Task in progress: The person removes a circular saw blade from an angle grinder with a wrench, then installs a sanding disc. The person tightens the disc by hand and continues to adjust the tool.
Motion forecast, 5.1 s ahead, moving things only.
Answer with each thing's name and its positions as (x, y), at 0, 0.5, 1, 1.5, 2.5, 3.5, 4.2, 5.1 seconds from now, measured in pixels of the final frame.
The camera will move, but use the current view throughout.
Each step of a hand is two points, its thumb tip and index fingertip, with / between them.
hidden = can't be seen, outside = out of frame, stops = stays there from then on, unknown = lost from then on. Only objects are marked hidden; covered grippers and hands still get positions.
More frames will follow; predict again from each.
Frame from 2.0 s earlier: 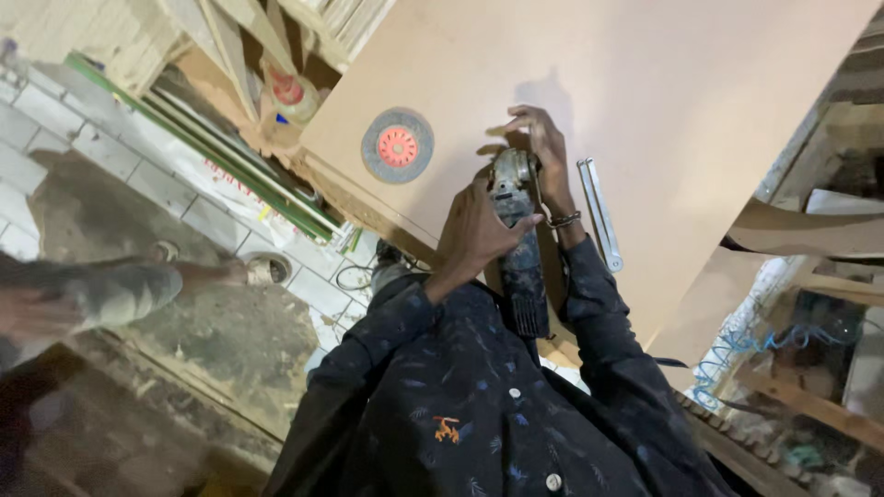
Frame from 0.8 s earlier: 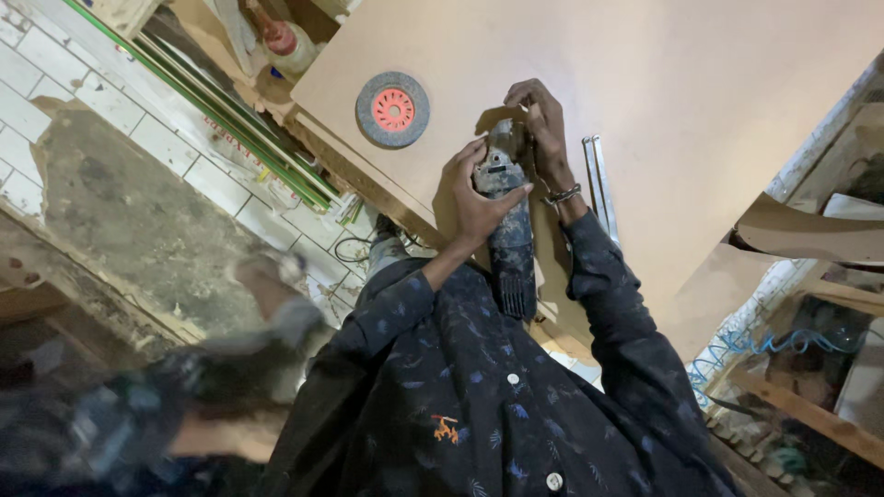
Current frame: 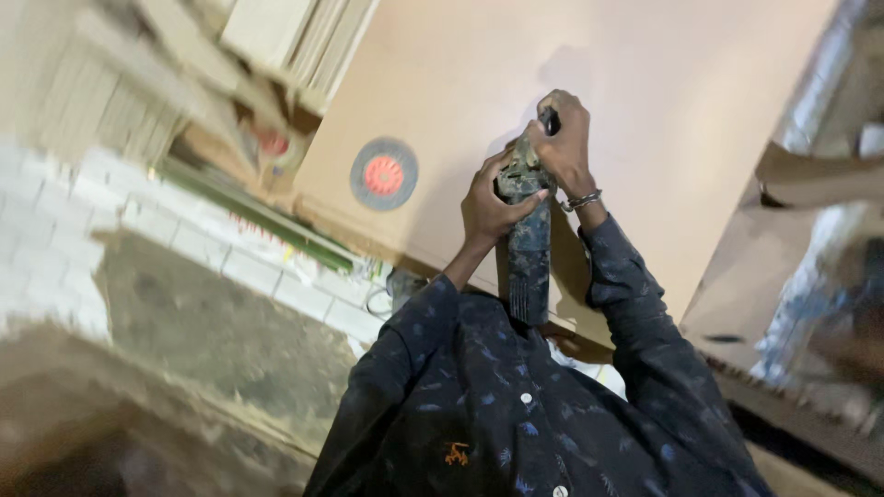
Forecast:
angle grinder: (528, 228) (524, 225) (520, 215) (524, 205) (519, 204) (517, 217) (503, 242) (517, 221)
circular saw blade: (548, 127) (569, 133) (570, 139) (572, 139) (564, 131) (565, 140) (566, 137) hidden
left hand: (544, 194)/(515, 151) (552, 201)/(530, 137) (547, 190)/(538, 140) (544, 191)/(544, 144) (483, 204)/(488, 168) (517, 202)/(527, 163) (522, 197)/(531, 159) (524, 195)/(529, 144)
right hand: (535, 125)/(547, 123) (551, 126)/(567, 120) (601, 138)/(616, 110) (507, 252)/(511, 214) (490, 227)/(476, 194) (511, 221)/(496, 159) (491, 191)/(493, 138) (516, 110)/(530, 124)

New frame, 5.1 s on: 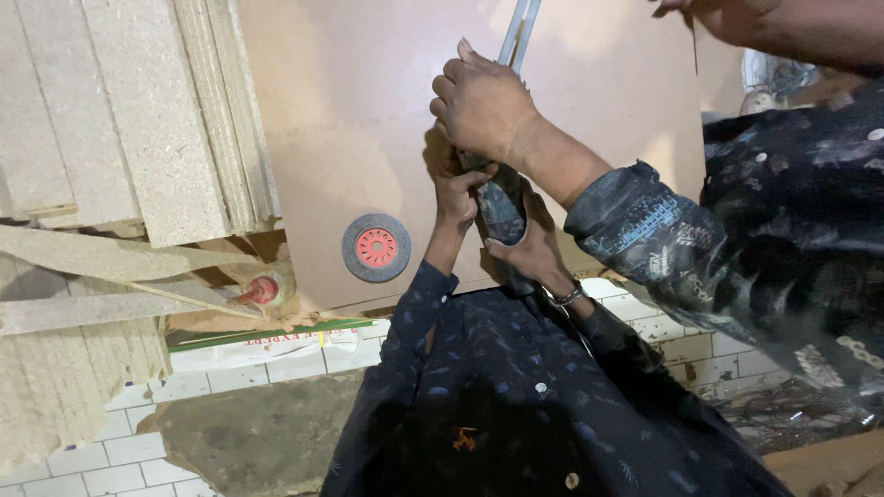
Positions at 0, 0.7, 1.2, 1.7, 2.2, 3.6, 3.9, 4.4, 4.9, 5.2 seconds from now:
angle grinder: (499, 200) (511, 191) (509, 187) (513, 185) (515, 186) (508, 187) (494, 183) (495, 184) (505, 163) (492, 161)
circular saw blade: hidden (491, 114) (485, 110) (489, 109) (490, 109) (459, 139) (451, 127) (446, 134) (464, 109) (476, 93)
left hand: (486, 172)/(460, 125) (504, 163)/(490, 127) (505, 160)/(490, 125) (509, 158)/(494, 123) (512, 156)/(496, 120) (491, 147)/(461, 129) (471, 151)/(439, 118) (441, 151)/(444, 119) (452, 139)/(455, 107) (446, 131)/(447, 100)
right hand: (437, 112)/(458, 115) (477, 57)/(482, 64) (481, 59)/(488, 72) (481, 48)/(500, 52) (498, 57)/(502, 57) (432, 83)/(447, 78) (423, 73)/(438, 67) (424, 79)/(446, 71) (454, 44)/(465, 35) (428, 69)/(450, 59)

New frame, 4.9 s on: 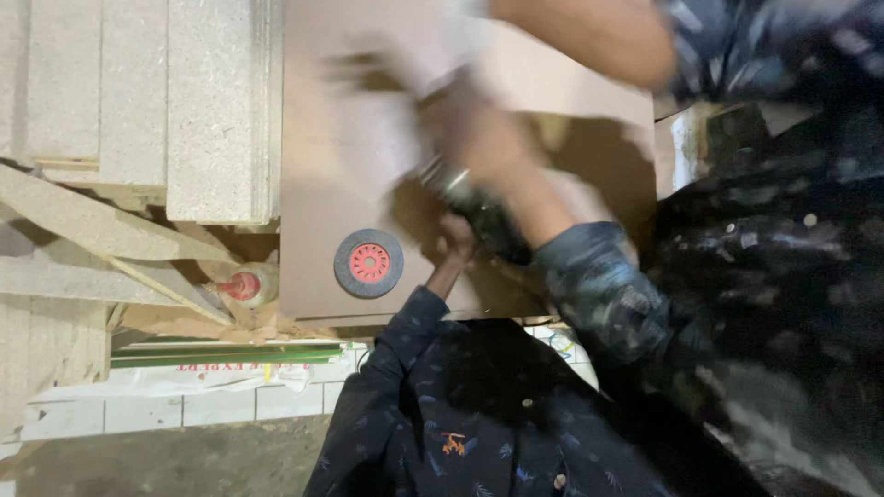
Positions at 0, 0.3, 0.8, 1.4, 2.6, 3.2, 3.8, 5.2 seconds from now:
angle grinder: (486, 218) (474, 215) (505, 211) (498, 225) (482, 208) (475, 217) (476, 219) (484, 220)
circular saw blade: (458, 166) (471, 154) (493, 134) (505, 136) (479, 94) (472, 108) (450, 116) (430, 131)
left hand: (441, 190)/(446, 165) (436, 182)/(440, 157) (448, 183)/(453, 158) (448, 188)/(454, 164) (448, 171)/(454, 149) (442, 181)/(445, 158) (435, 188)/(436, 164) (436, 195)/(431, 170)
right hand: (460, 111)/(471, 107) (434, 127)/(455, 123) (464, 131)/(447, 116) (488, 144)/(447, 143) (474, 226)/(480, 192) (468, 249)/(489, 228) (474, 263)/(488, 205) (488, 250)/(488, 199)

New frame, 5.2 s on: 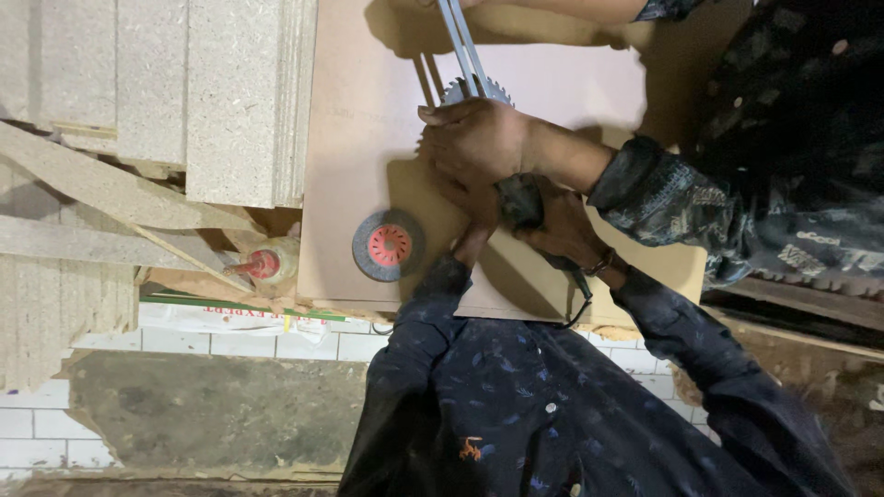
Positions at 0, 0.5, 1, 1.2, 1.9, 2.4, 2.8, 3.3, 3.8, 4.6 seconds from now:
angle grinder: (519, 202) (516, 196) (523, 187) (538, 196) (578, 231) (634, 256) (646, 265) (645, 269) (653, 271) (647, 289)
circular saw blade: (472, 97) (472, 89) hidden hidden hidden hidden hidden (722, 283) (727, 291) hidden
left hand: (471, 170)/(468, 141) (474, 162)/(471, 133) (507, 120)/(497, 97) (548, 149)/(532, 114) (624, 220)/(644, 165) (684, 264)/(711, 217) (690, 268)/(708, 228) (686, 280)/(720, 237) (692, 288)/(728, 250) (697, 302)/(736, 272)
right hand: (519, 233)/(526, 178) (508, 219)/(529, 173) (499, 222)/(548, 190) (508, 233)/(561, 213) (543, 238)/(588, 246) (600, 252)/(632, 276) (613, 264)/(647, 290) (608, 265)/(635, 280) (595, 251)/(662, 292) (585, 260)/(665, 312)

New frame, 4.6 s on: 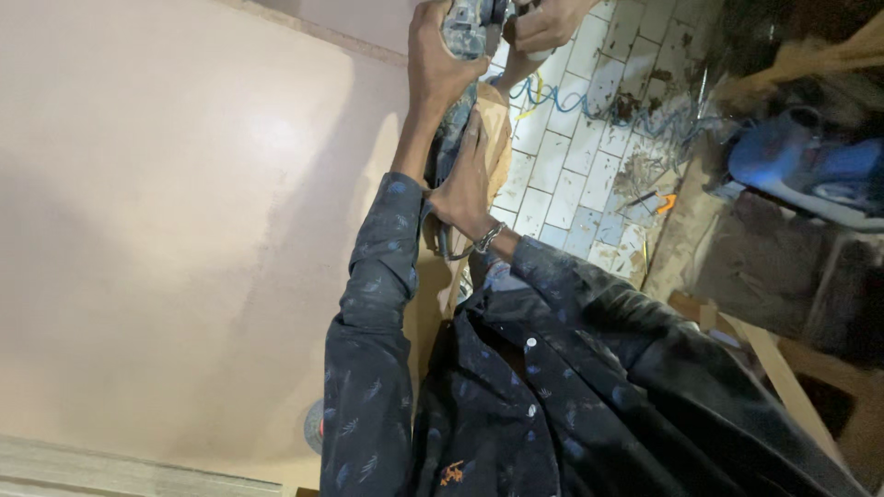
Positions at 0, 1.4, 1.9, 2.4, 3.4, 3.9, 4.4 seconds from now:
angle grinder: (454, 117) (464, 119) (462, 118) (464, 119) (457, 117) (438, 107) (450, 108)
left hand: (485, 54)/(455, 1) (494, 45)/(459, 0) (490, 41)/outside (497, 37)/(470, 3) (478, 38)/(444, 5) (457, 25)/outside (472, 20)/outside
right hand: (407, 183)/(482, 108) (426, 189)/(487, 109) (420, 188)/(487, 106) (419, 187)/(491, 104) (423, 185)/(481, 96) (405, 173)/(457, 79) (412, 180)/(471, 82)

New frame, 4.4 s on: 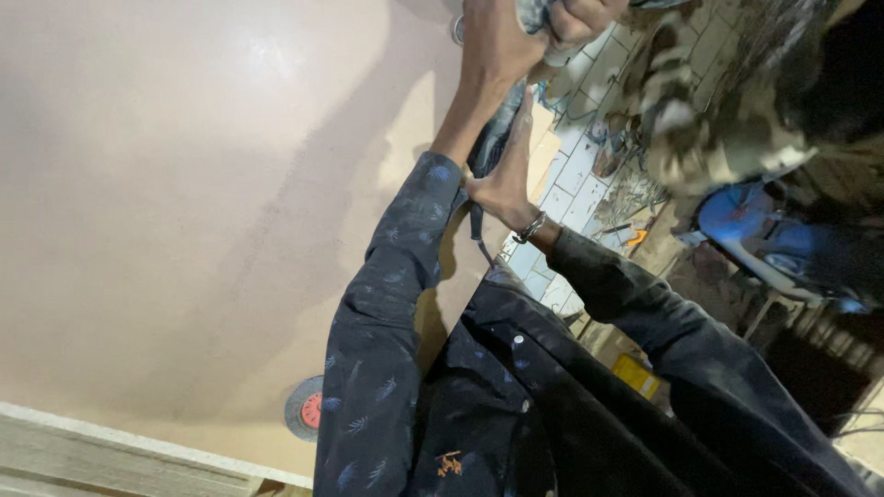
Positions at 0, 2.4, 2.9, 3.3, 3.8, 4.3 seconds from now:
angle grinder: (501, 110) (473, 79) (461, 79) (457, 73) stops
left hand: (544, 31)/outside outside outside stops
right hand: (447, 170)/(530, 92) (425, 146)/(500, 66) (421, 151)/(492, 68) (425, 155)/(488, 69) (416, 149)/(486, 67) (412, 148)/(483, 70)

